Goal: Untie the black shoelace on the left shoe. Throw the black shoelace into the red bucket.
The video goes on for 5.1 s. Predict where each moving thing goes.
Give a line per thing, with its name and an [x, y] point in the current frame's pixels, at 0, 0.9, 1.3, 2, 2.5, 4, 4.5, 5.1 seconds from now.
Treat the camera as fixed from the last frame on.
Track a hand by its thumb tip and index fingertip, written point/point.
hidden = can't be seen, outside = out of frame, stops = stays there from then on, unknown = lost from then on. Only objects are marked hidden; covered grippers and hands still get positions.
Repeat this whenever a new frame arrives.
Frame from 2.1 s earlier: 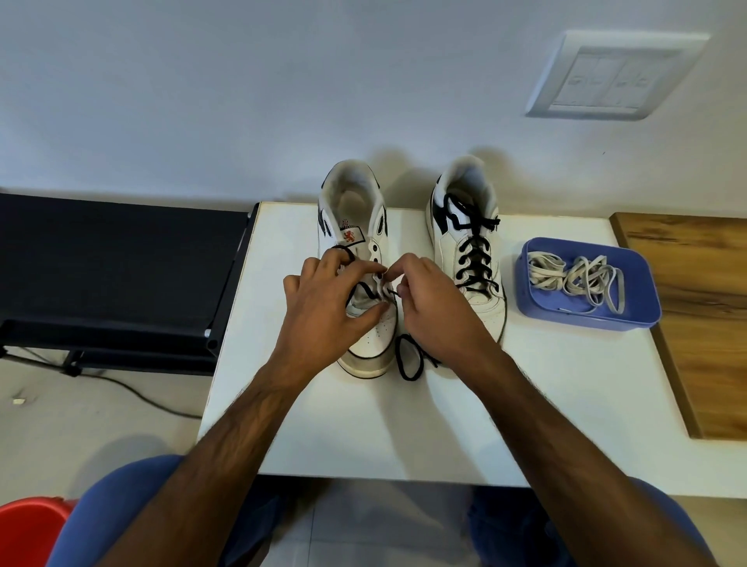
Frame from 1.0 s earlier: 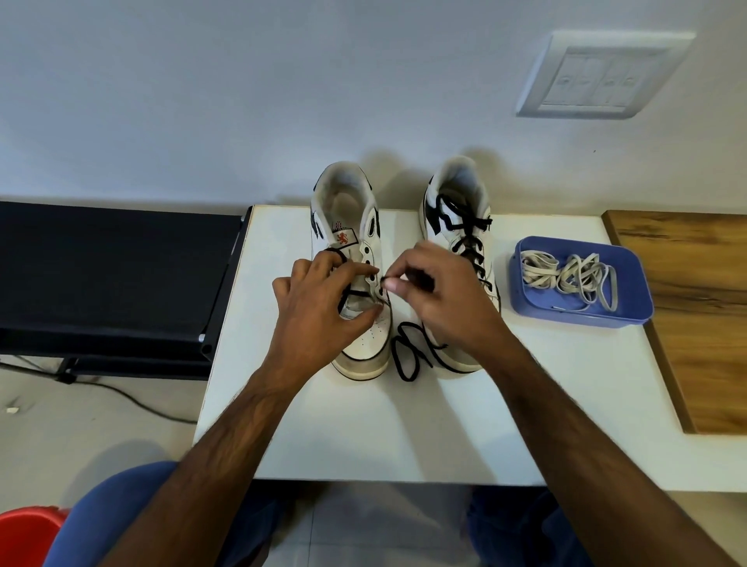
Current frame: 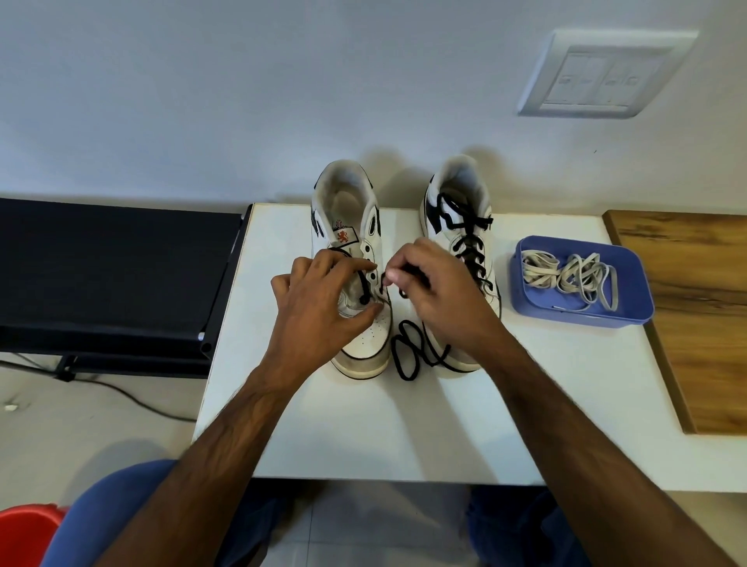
black shoelace: [411, 337] [445, 291] [406, 334] [420, 340] [418, 344] [131, 96] hidden outside
left hand: [381, 304]/[369, 265] [381, 304]/[369, 264] [383, 305]/[369, 264] [380, 354]/[401, 328] [392, 368]/[409, 319] outside unknown
right hand: [398, 266]/[393, 273] [444, 235]/[447, 233] [389, 292]/[391, 288] [423, 287]/[422, 295] [454, 296]/[426, 287] unknown

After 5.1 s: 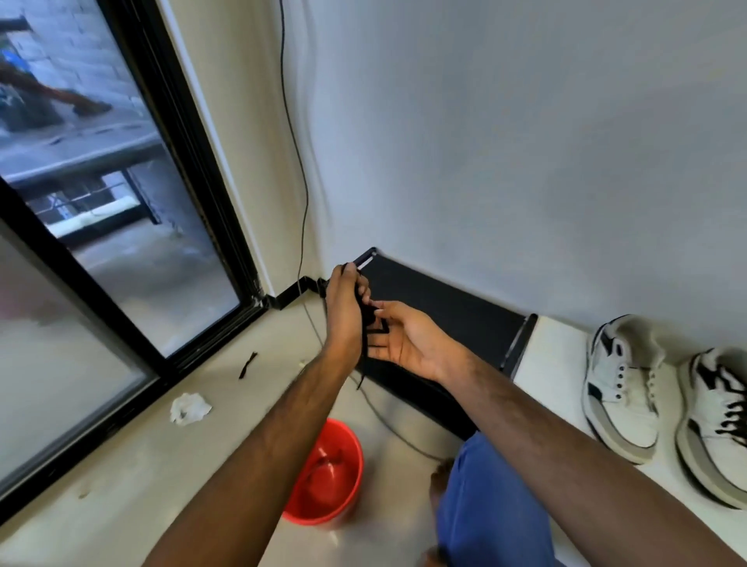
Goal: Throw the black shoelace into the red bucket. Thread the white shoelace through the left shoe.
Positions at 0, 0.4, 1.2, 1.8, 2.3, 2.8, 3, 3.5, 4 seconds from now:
black shoelace: [366, 318] [337, 389] [327, 484] [327, 484] hidden hidden hidden hidden hidden
white shoelace: outside outside outside outside outside outside outside outside [704, 410]
left hand: [353, 267]/[361, 285] [325, 376]/[336, 381] [302, 434]/[295, 438] [458, 372]/[456, 340] [687, 424]/[678, 398] [687, 470]/[693, 449] [695, 465]/[701, 445] [713, 457]/[724, 442] [681, 399]/[688, 393]
right hand: [373, 317]/[358, 311] [335, 396]/[332, 395] [346, 449]/[331, 432] [484, 380]/[477, 346] [734, 450]/[723, 416] outside outside outside [731, 391]/[728, 386]

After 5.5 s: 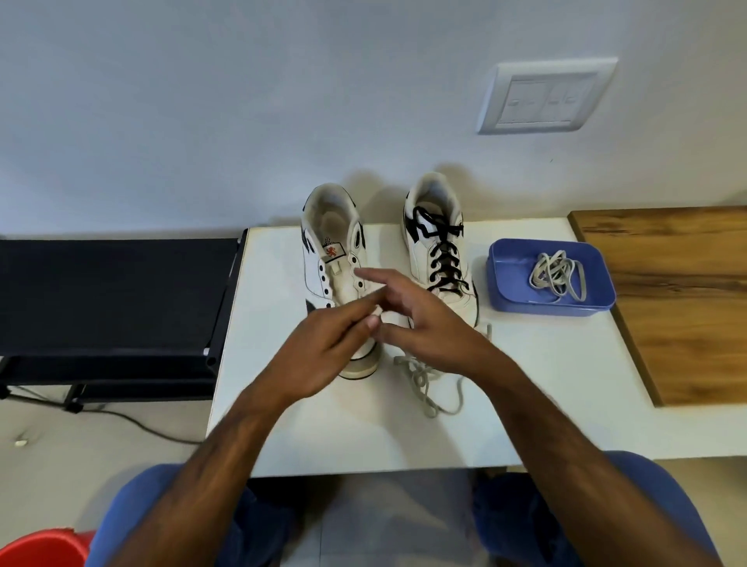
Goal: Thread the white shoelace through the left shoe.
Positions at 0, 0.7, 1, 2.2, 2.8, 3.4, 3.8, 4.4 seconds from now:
white shoelace: [425, 381] [419, 379] [424, 374] [470, 354] stops
white sneaker with red tongue logo: [338, 276] [338, 276] [341, 281] [353, 324] stops
left hand: [376, 316]/[382, 330] [367, 322]/[351, 328] [339, 297]/[315, 293] [347, 363]/[332, 359] [342, 362]/[350, 323] [338, 356]/[337, 343] [335, 358]/[328, 346] [340, 369]/[330, 347]
right hand: [370, 326]/[358, 290] [364, 319]/[353, 313] [384, 308]/[377, 312] [357, 343]/[343, 336] [354, 345]/[345, 338] [357, 343]/[347, 331] [351, 348]/[343, 344] [350, 351]/[340, 350]

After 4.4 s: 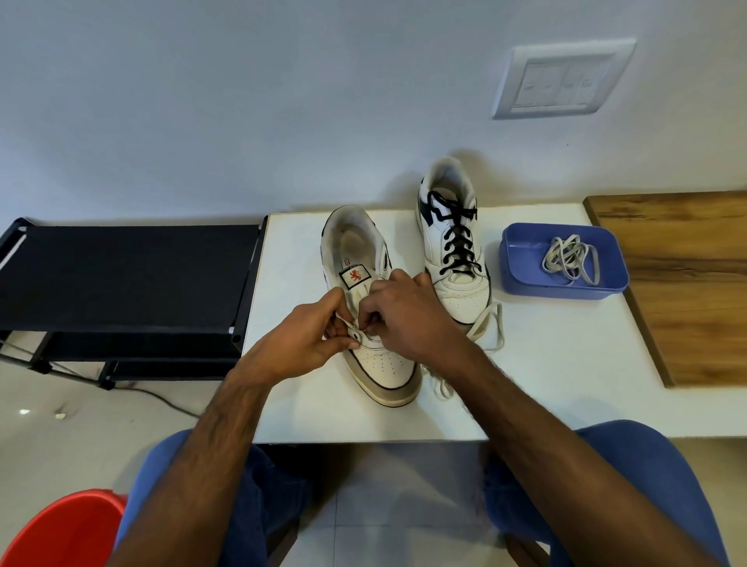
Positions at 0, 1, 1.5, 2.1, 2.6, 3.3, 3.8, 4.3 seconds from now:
white shoelace: [476, 332] [447, 373] [474, 334] [473, 335] [475, 333] [474, 334] [475, 333] [450, 378]
left hand: [357, 344]/[348, 323] [360, 347]/[353, 316] [364, 348]/[348, 309] [364, 343]/[351, 331] [368, 346]/[362, 337] [356, 345]/[350, 338] stops
right hand: [366, 327]/[356, 326] [372, 325]/[363, 329] [371, 324]/[356, 303] [374, 328]/[361, 309] [378, 329]/[361, 310] [379, 327]/[365, 308] [376, 326]/[367, 305] [374, 340]/[365, 315]

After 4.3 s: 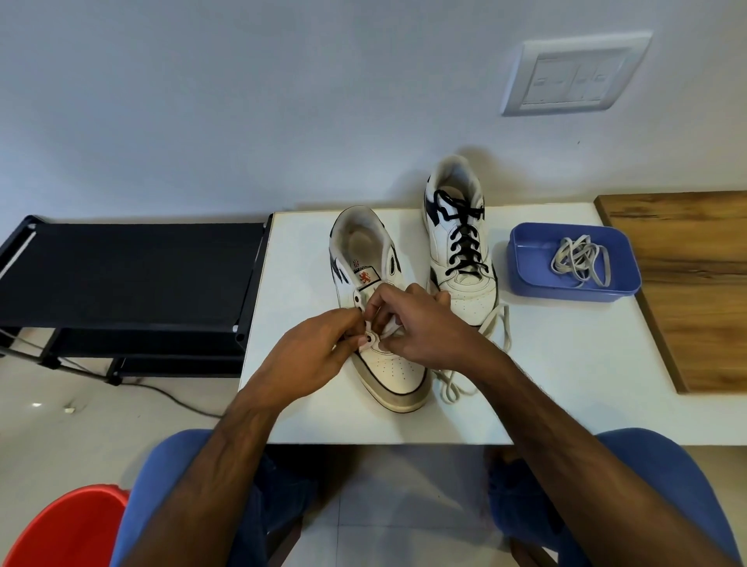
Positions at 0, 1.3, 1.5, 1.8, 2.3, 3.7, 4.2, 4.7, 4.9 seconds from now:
white shoelace: [455, 381] [451, 375] [444, 360] [431, 339] [456, 341] [448, 321] [427, 279] [404, 288] [402, 275]
left hand: [364, 339]/[357, 343] [352, 336]/[340, 333] [351, 333]/[339, 338] [348, 328]/[340, 333] [400, 319]/[393, 292] [359, 285]/[370, 286] [257, 264]/[263, 254] [381, 294]/[384, 280] [319, 269]/[324, 270]
right hand: [377, 341]/[369, 316] [361, 314]/[363, 299] [380, 290]/[373, 275] [403, 271]/[393, 262] [440, 287]/[425, 280] [415, 286]/[418, 285] [428, 292]/[424, 274] [405, 288]/[400, 290] [433, 273]/[432, 285]

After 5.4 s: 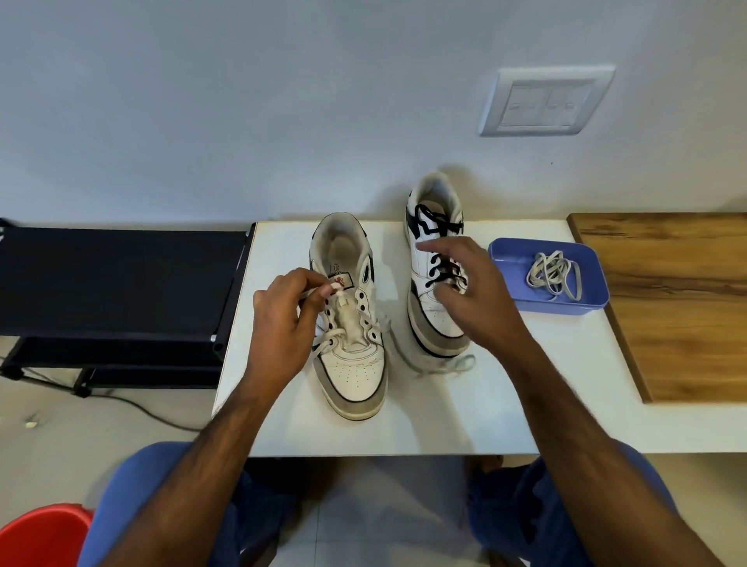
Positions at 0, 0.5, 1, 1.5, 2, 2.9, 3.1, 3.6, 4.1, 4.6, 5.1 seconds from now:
white shoelace: [379, 316] [395, 329] [384, 348] [385, 241] [383, 318] [352, 250] [365, 236] [515, 297] [435, 349] [491, 381] [432, 346]
left hand: [326, 284]/[330, 288] [356, 297]/[352, 300] [369, 293]/[358, 304] [257, 204]/[257, 215] [178, 186]/[197, 194] [111, 161]/[127, 158] [210, 161]/[224, 167] [541, 170]/[548, 172] [314, 319]/[304, 323] [334, 342]/[331, 359] [324, 340]/[325, 354]
right hand: [437, 285]/[420, 251] [375, 301]/[366, 299] [425, 329]/[408, 265] [475, 283]/[458, 298] [477, 353]/[476, 352] [493, 313]/[475, 336] [526, 325]/[509, 329] [470, 307]/[479, 234] [470, 345]/[470, 324] [342, 344]/[340, 323] [444, 291]/[450, 280]

